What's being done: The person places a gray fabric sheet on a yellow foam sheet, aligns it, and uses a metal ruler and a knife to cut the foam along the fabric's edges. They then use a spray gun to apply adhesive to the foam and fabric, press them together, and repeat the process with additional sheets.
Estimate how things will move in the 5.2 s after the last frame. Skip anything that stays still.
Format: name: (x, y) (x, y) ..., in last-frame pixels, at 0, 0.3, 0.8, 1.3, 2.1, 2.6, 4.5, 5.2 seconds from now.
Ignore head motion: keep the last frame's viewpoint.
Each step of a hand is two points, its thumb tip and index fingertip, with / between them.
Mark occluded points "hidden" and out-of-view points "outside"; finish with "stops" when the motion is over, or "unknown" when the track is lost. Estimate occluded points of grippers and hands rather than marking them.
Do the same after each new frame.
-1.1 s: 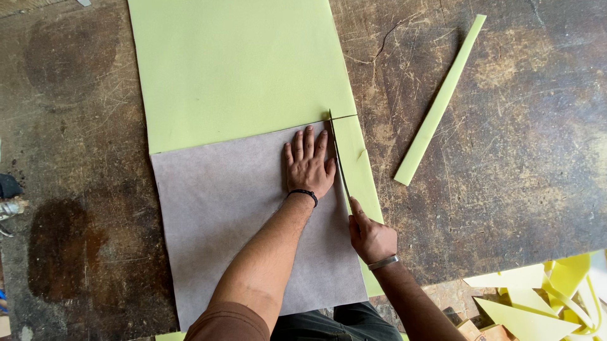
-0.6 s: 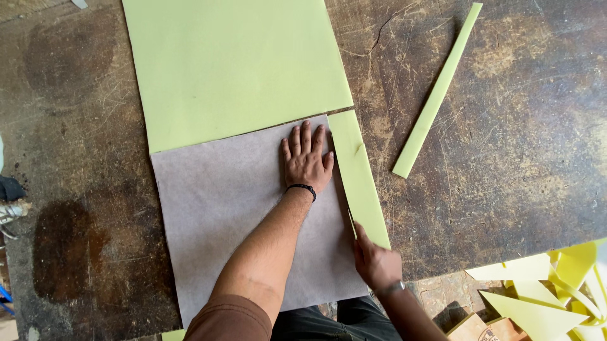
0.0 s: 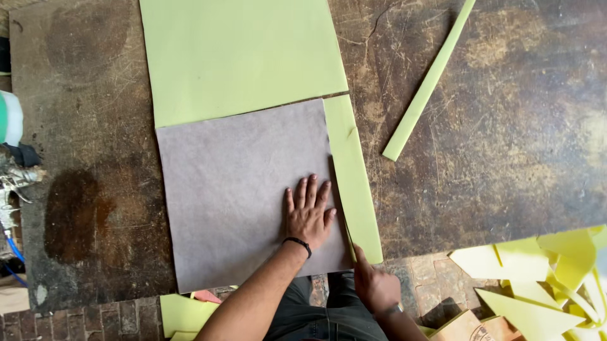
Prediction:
long metal knife: (345, 225) (350, 234) (366, 257) (378, 218) (422, 143) stops
gray fabric sheet: (251, 194) (250, 205) (257, 206) (257, 206) (257, 206) (258, 205) (248, 212) (235, 201)
left hand: (334, 212)/(327, 183) (337, 218)/(329, 188) (337, 251)/(334, 213) (320, 267)/(320, 228) (321, 238)/(320, 206) (233, 250)/(210, 232) (268, 243)/(232, 209) (147, 211)/(132, 207)
right hand: (356, 265)/(356, 241) (358, 283)/(360, 262) (369, 309)/(374, 290) (376, 263)/(382, 247) (423, 179)/(417, 181) (336, 197)/(338, 187) (409, 158)/(413, 144) (309, 188)/(321, 179)

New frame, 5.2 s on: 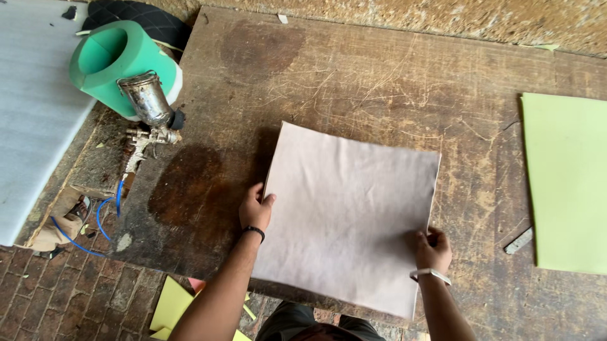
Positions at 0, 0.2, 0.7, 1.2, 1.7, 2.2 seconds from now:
gray fabric sheet: (346, 218) (340, 210) (339, 205) (376, 208) stops
metal spray gun: (152, 121) (152, 121) (152, 121) (152, 121) (152, 121) (174, 126)
left hand: (273, 196)/(260, 187) (267, 201)/(258, 198) (266, 221)/(256, 208) (367, 239)/(364, 229) (202, 182)/(188, 172) (165, 166)/(158, 162)
right hand: (417, 234)/(428, 231) (399, 227)/(405, 220) (366, 238)/(364, 231) (393, 218)/(395, 209) (355, 223)/(357, 216) (284, 236)/(288, 209)

